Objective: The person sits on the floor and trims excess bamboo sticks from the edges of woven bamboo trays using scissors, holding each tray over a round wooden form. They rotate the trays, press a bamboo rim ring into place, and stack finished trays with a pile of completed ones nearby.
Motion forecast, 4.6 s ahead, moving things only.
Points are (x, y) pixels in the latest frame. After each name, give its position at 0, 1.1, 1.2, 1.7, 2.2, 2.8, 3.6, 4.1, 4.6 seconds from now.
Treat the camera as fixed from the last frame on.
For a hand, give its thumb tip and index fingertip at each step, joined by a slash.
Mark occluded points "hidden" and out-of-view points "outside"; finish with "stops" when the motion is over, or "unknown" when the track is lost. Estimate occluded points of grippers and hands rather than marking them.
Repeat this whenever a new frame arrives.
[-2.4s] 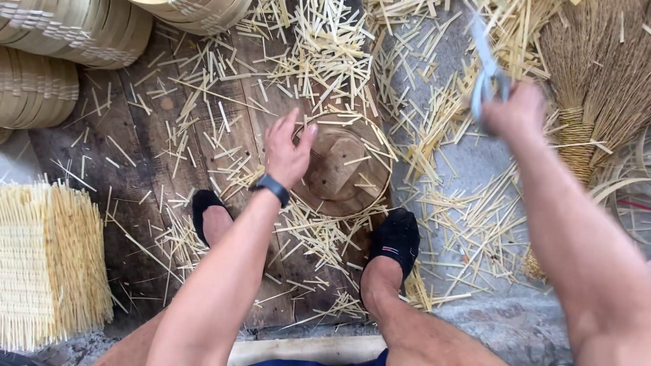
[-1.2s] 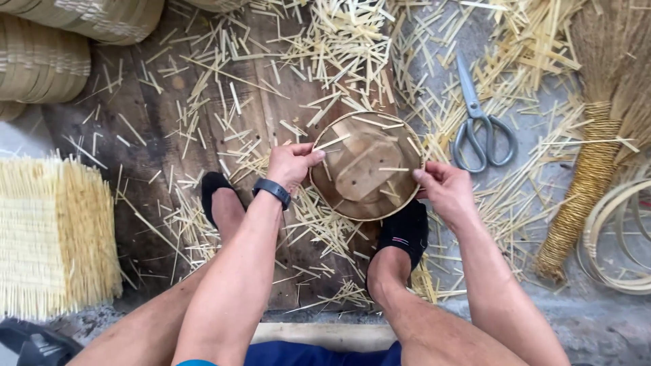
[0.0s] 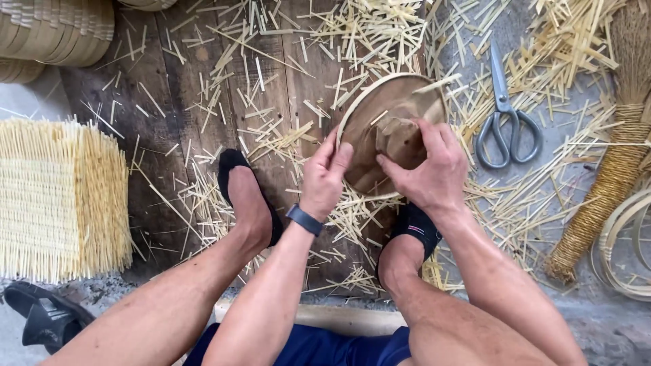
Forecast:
round wooden form: (395, 135) (428, 151) (513, 144) (490, 178) (494, 172) (502, 163) (359, 125) stops
round woven bamboo tray: (387, 130) (386, 144) (376, 154) (362, 130) outside outside hidden hidden hidden
woven bamboo mat (tray base): (41, 198) (41, 198) (41, 198) (41, 198) (41, 198) (41, 198) (21, 196) (20, 190) (30, 189)
left hand: (343, 149)/(344, 129) (366, 111)/(372, 114) (327, 118)/(333, 118) (408, 177)/(406, 149) outside outside (86, 204)/(60, 202) (119, 204)/(70, 185) (101, 211)/(58, 197)
right hand: (381, 161)/(409, 121) (451, 159)/(451, 153) (549, 162)/(527, 141) (479, 184)/(520, 175) (481, 182)/(527, 174) (495, 171)/(530, 166) (419, 161)/(410, 161) stops

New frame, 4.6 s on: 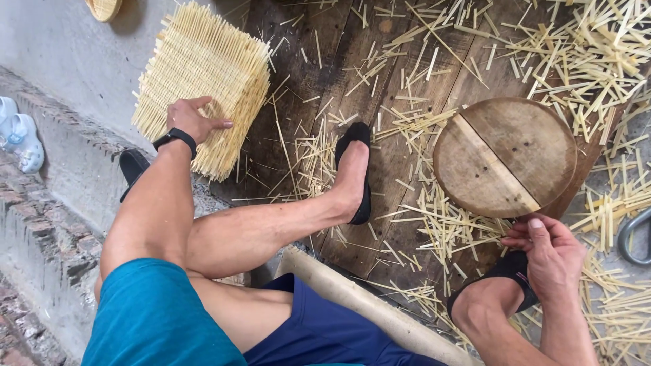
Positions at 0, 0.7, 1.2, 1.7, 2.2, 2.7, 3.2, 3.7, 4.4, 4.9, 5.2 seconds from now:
woven bamboo mat (tray base): (198, 83) (247, 99) (260, 90) (514, 167) (500, 161) (480, 143) (531, 157) stops
bamboo rim ring: hidden hidden hidden hidden hidden outside outside outside outside (585, 283) (578, 263)
left hand: (231, 126)/(206, 100) (276, 148)/(245, 95) (278, 142)/(254, 94) (432, 199)/(488, 214) (433, 143)/(432, 134) (415, 136)/(398, 107) (462, 97)/(445, 54) (615, 75)/outside (628, 163)/outside outside/(584, 180) (596, 100)/(566, 176)
right hand: (536, 220)/(526, 217) (537, 217)/(530, 214) (540, 218)/(532, 214) (602, 199)/(584, 185) (560, 191)/(575, 178) outside outside outside outside (591, 181)/(611, 177) (580, 172)/(599, 161)

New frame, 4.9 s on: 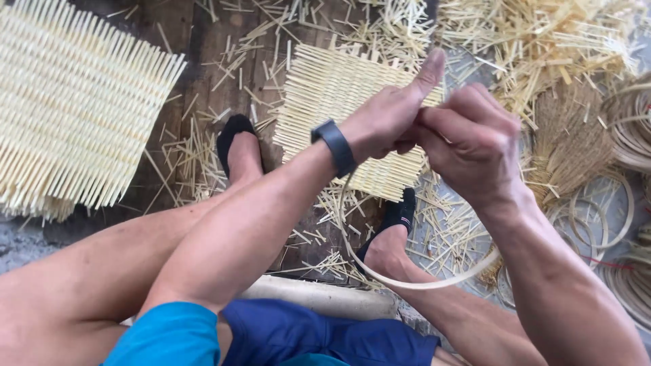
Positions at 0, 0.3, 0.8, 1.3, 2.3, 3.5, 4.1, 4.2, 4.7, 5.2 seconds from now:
woven bamboo mat (tray base): (351, 117) (351, 117) (351, 117) (351, 117) (351, 117) (350, 118) (353, 137) (349, 131) (344, 145) (356, 108)
bamboo rim ring: (422, 208) (414, 195) (402, 129) (368, 127) (364, 136) (349, 129) (348, 143) (345, 135) (340, 149) (351, 109)
left hand: (433, 59)/(401, 130) (395, 62)/(390, 129) (351, 65)/(347, 93) (314, 103)/(311, 99) (315, 124)/(308, 119) (355, 82)/(350, 83) (351, 89)/(337, 101) (352, 82)/(335, 97) (340, 86)/(320, 114) (357, 90)/(341, 82)
right hand: (406, 129)/(417, 123) (398, 123)/(407, 112) (489, 104)/(476, 132) (416, 137)/(421, 128) (409, 143)/(417, 136) (353, 134)/(352, 109) (375, 94)/(376, 96) (379, 97)/(376, 105) (380, 98)/(375, 118) (506, 122)/(515, 136)

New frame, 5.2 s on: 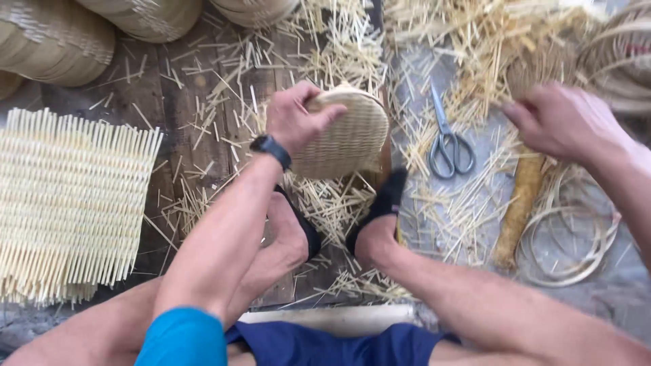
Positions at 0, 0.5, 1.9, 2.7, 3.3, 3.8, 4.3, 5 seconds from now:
large metal scissors: (446, 135) (456, 144) (424, 145) (421, 144) (420, 151) (403, 146) (408, 142) (411, 145)
round wooden form: hidden (343, 142) (359, 151) (353, 158) (345, 165) (345, 165) (350, 167) (342, 161)
woven bamboo mat (tray base): (339, 134) (341, 147) (355, 148) (350, 154) (338, 161) (342, 163) (349, 163) (341, 159)
bamboo rim ring: (339, 132) (341, 147) (354, 150) (350, 157) (339, 164) (344, 165) (350, 166) (341, 159)
left hand: (342, 111)/(326, 106) (360, 172)/(320, 128) (346, 175)/(376, 131) (364, 186)/(368, 159) (356, 198)/(349, 189) (345, 185)/(339, 133) (333, 184)/(365, 145) (357, 195)/(360, 168)
right hand: (512, 114)/(528, 127) (448, 175)/(467, 160) (428, 150)/(446, 152) (422, 153)/(445, 150) (421, 154)/(437, 160) (434, 156)/(438, 160) (419, 157)/(432, 143) (424, 153)/(435, 158)

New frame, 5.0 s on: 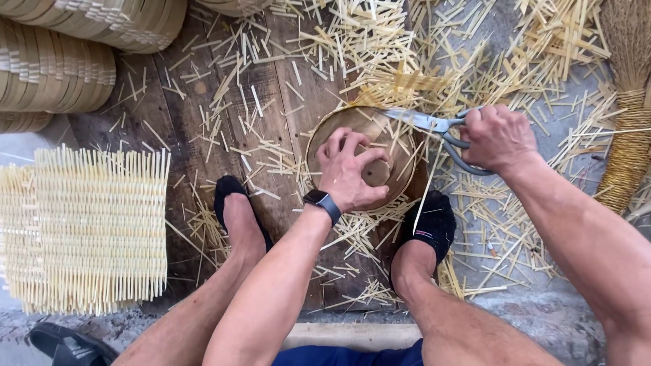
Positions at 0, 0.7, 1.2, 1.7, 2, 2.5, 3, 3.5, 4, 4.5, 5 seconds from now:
large metal scissors: (442, 128) (414, 127) (433, 117) (510, 121) stops
round wooden form: (363, 160) (362, 165) (364, 165) (386, 168) (387, 165) (385, 166) (378, 136) (403, 162) (474, 151) (500, 172) (506, 171)
woven bamboo mat (tray base): (361, 159) (362, 165) (364, 165) (386, 168) (385, 164) (385, 168) (378, 139) (392, 153) (352, 150) (365, 113) outside
bamboo rim ring: (361, 159) (362, 165) (364, 165) (386, 168) (385, 164) (385, 166) (378, 137) (394, 153) (352, 150) (365, 113) outside
left hand: (383, 194)/(383, 164) (379, 176)/(368, 127) (373, 183)/(389, 145) (391, 111)/(380, 116) (402, 115)/(391, 116) (345, 160)/(334, 151) (354, 179)/(357, 172) (372, 181)/(365, 151) (288, 129)/(295, 138) (360, 177)/(373, 162) outside
right hand: (467, 129)/(484, 133) (463, 133)/(478, 137) (475, 141)/(491, 145) (432, 152)/(438, 140) (428, 145)/(433, 144) (434, 171)/(433, 174) (418, 165)/(415, 166) (377, 210)/(423, 137) (509, 175)/(495, 163) (474, 184)/(505, 161) (480, 183)/(514, 157)

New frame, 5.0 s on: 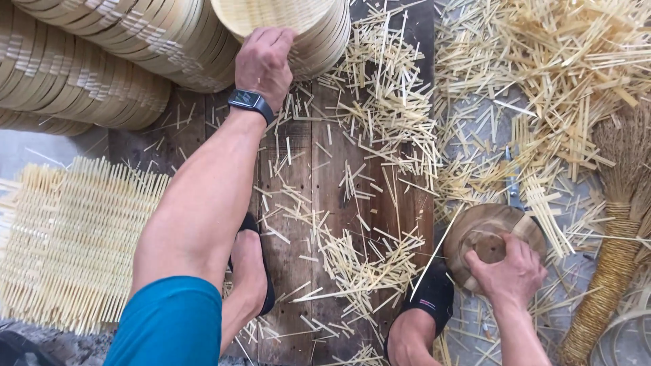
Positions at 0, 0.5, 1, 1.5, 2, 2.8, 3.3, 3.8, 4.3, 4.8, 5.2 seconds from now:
round wooden form: (494, 247) (495, 247) (462, 220) (372, 192) hidden hidden hidden hidden hidden hidden hidden
square woven bamboo mat: (102, 242) (102, 242) (102, 242) (125, 225) (369, 203) (368, 197) (368, 197) (385, 203) stops
bamboo rim ring: hidden hidden hidden hidden hidden outside outside (456, 232) (386, 223) (381, 206) (387, 203)
left hand: (277, 43)/(290, 32) (282, 45)/(294, 35) (376, 174)/(371, 169) (187, 203)/(162, 184) (354, 253)/(394, 236) (325, 208)/(321, 194) (328, 205)/(292, 178) (361, 158)/(390, 170) (334, 169)/(337, 185) (340, 191)/(336, 185) (344, 197)/(338, 194)
right hand: (471, 255)/(502, 236) (473, 256)/(503, 236) (500, 238)/(486, 211) (413, 209)/(410, 206) (431, 208)/(427, 208) (598, 264)/(597, 266) (606, 348)/(612, 348) (516, 311)/(486, 299) (492, 155)/(493, 192) (443, 196)/(447, 186) (445, 192)/(450, 184)

